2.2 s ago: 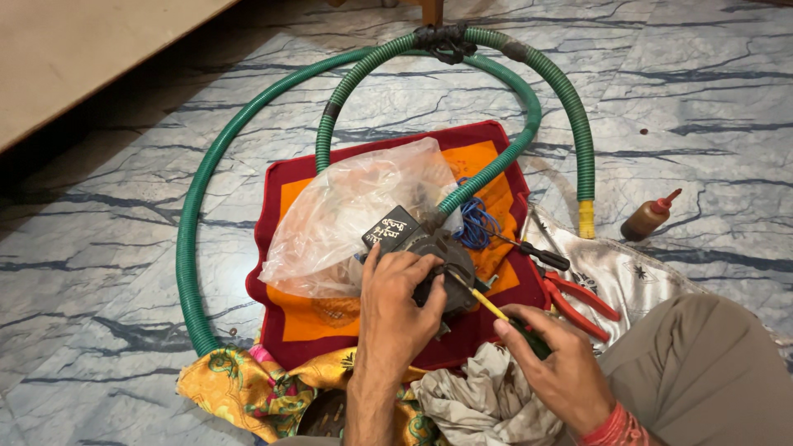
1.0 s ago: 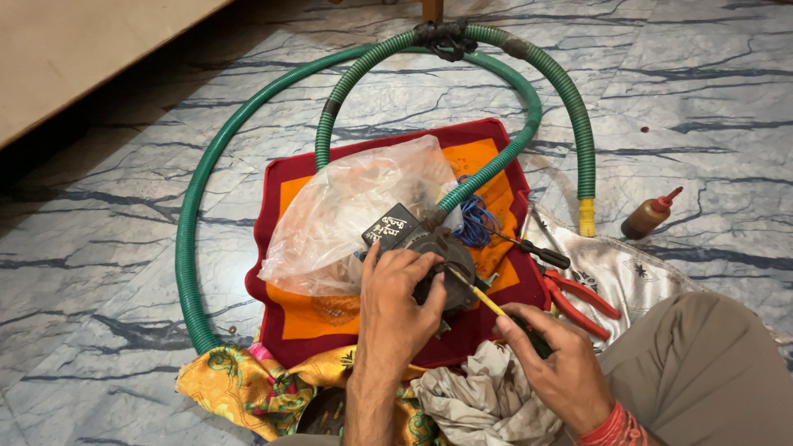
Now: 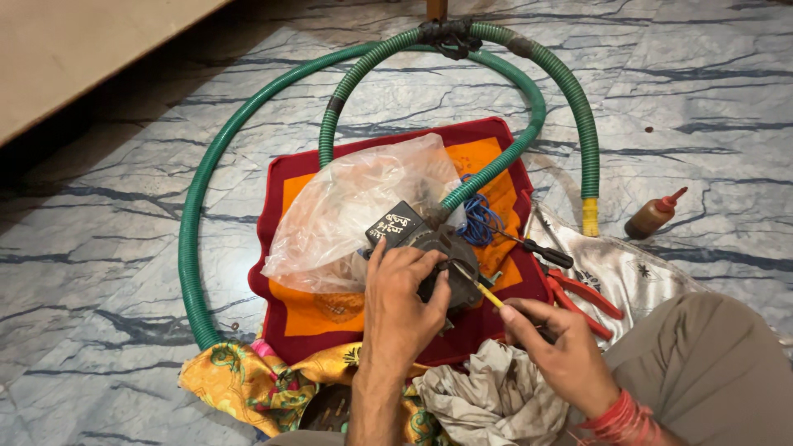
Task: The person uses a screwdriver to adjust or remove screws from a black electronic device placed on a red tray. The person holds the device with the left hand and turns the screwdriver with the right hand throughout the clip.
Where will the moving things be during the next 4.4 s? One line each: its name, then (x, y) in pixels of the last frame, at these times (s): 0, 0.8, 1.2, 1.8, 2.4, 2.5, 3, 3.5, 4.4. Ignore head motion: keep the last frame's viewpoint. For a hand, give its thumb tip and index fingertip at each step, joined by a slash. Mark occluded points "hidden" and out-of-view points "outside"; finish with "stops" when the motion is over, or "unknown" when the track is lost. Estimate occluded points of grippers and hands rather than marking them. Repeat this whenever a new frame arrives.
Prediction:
right hand: (507, 313)/(499, 306) (500, 322)/(502, 309) (505, 322)/(506, 309) (500, 323)/(511, 301) (504, 311)/(494, 312) (505, 317)/(499, 308) (501, 322)/(514, 297) (506, 324)/(507, 295) (503, 329)/(505, 306)

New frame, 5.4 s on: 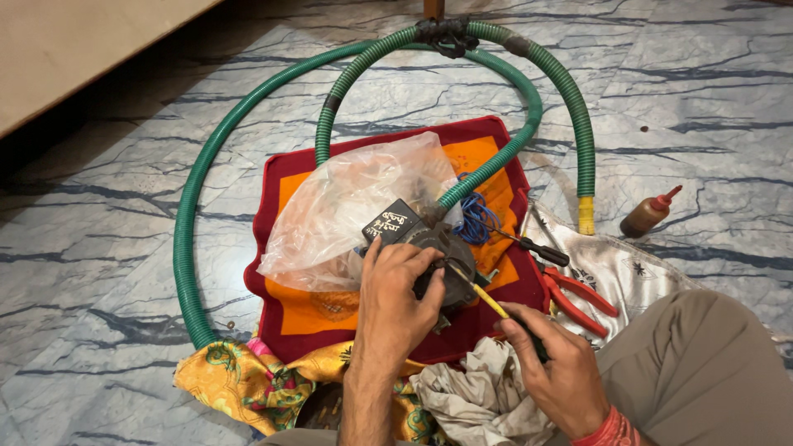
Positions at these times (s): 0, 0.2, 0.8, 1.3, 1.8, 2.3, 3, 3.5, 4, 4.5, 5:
yellow-shafted screwdriver with dark green handle: (498, 310) (498, 310) (497, 309) (499, 306) (497, 307) (493, 308) (495, 311) (494, 309) (494, 307) (490, 304) (481, 299)
right hand: (507, 325)/(506, 305) (506, 326)/(506, 305) (504, 326)/(508, 306) (505, 322)/(506, 303) (502, 324)/(506, 300) (496, 328)/(501, 300) (501, 322)/(495, 308) (494, 320)/(495, 305) (498, 318)/(498, 306) (494, 317)/(490, 288) (496, 326)/(483, 290)

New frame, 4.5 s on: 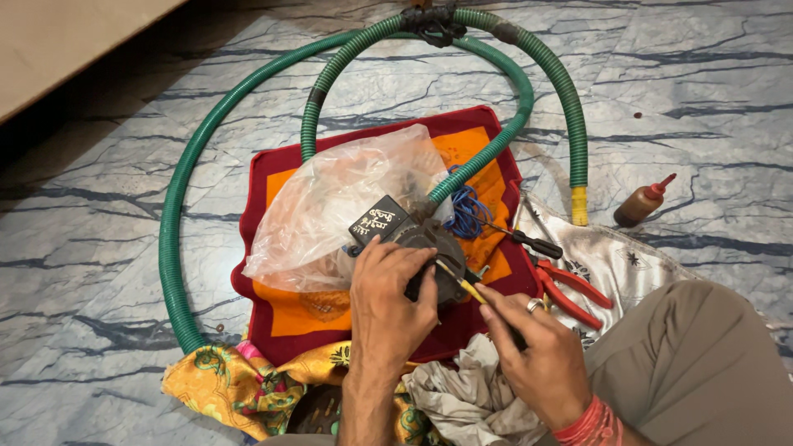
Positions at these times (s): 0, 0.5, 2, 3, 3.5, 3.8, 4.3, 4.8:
yellow-shafted screwdriver with dark green handle: (482, 300) (473, 295) (501, 308) (472, 269) (497, 259) (488, 260) (486, 248) (484, 223)
left hand: (429, 269)/(431, 251) (429, 272)/(433, 250) (442, 275)/(434, 248) (411, 295)/(377, 237) (405, 282)/(381, 236) (429, 295)/(411, 260) (406, 278)/(384, 238) (425, 295)/(407, 252)
right hand: (486, 313)/(482, 283) (489, 321)/(475, 285) (491, 330)/(509, 298) (458, 289)/(472, 277) (477, 276)/(494, 268) (465, 284)/(486, 271) (471, 271)/(487, 260) (473, 243)/(486, 235)

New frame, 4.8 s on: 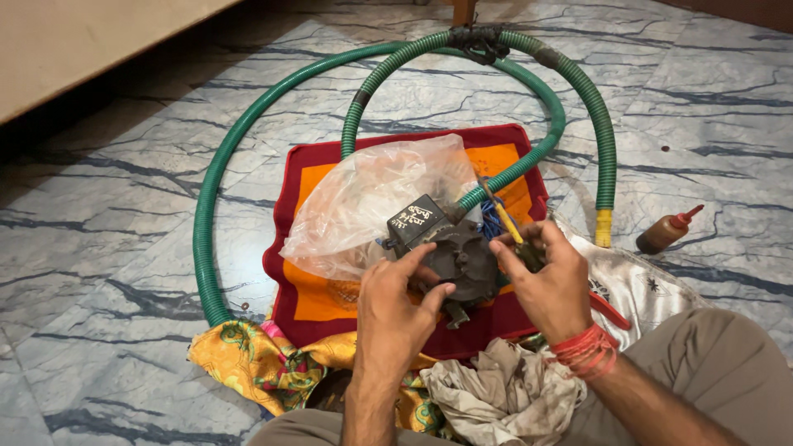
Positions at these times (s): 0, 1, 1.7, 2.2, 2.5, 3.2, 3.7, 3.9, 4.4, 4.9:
yellow-shafted screwdriver with dark green handle: (511, 228) (515, 244) (513, 234) (514, 234) (514, 233) (519, 224) (523, 220) (533, 255) (527, 250) (518, 239)
left hand: (450, 289)/(436, 246) (434, 259)/(428, 220) (436, 265)/(425, 222) (438, 261)/(426, 224) (438, 263)/(426, 222) (452, 271)/(446, 229) (450, 270)/(439, 224) (451, 271)/(438, 225) (467, 273)/(452, 248) (468, 267)/(453, 250)
right hand: (498, 245)/(512, 239) (500, 269)/(512, 258) (500, 260)/(511, 244) (501, 261)/(513, 248) (502, 261)/(513, 247) (506, 255)/(514, 236) (500, 251)/(516, 233) (493, 284)/(519, 272) (492, 271)/(520, 256) (491, 264)/(513, 252)

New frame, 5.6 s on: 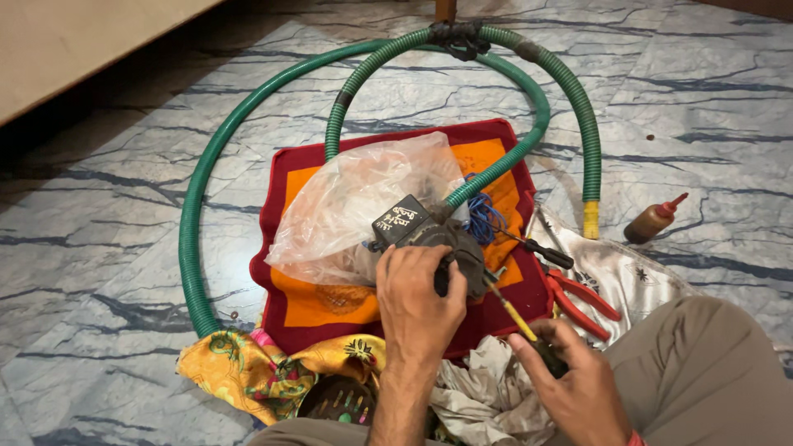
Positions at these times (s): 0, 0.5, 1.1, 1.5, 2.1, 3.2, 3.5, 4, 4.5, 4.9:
yellow-shafted screwdriver with dark green handle: (524, 327) (503, 305) (503, 305) (504, 298) (498, 297) (494, 298) stops
right hand: (516, 341)/(528, 331) (510, 315)/(515, 306) (509, 318)/(514, 303) (508, 314)/(514, 293) (502, 316)/(509, 291) (496, 318)/(504, 295) (498, 316)/(506, 293) (497, 317)/(504, 293) (497, 315)/(504, 292) (493, 314)/(495, 297)

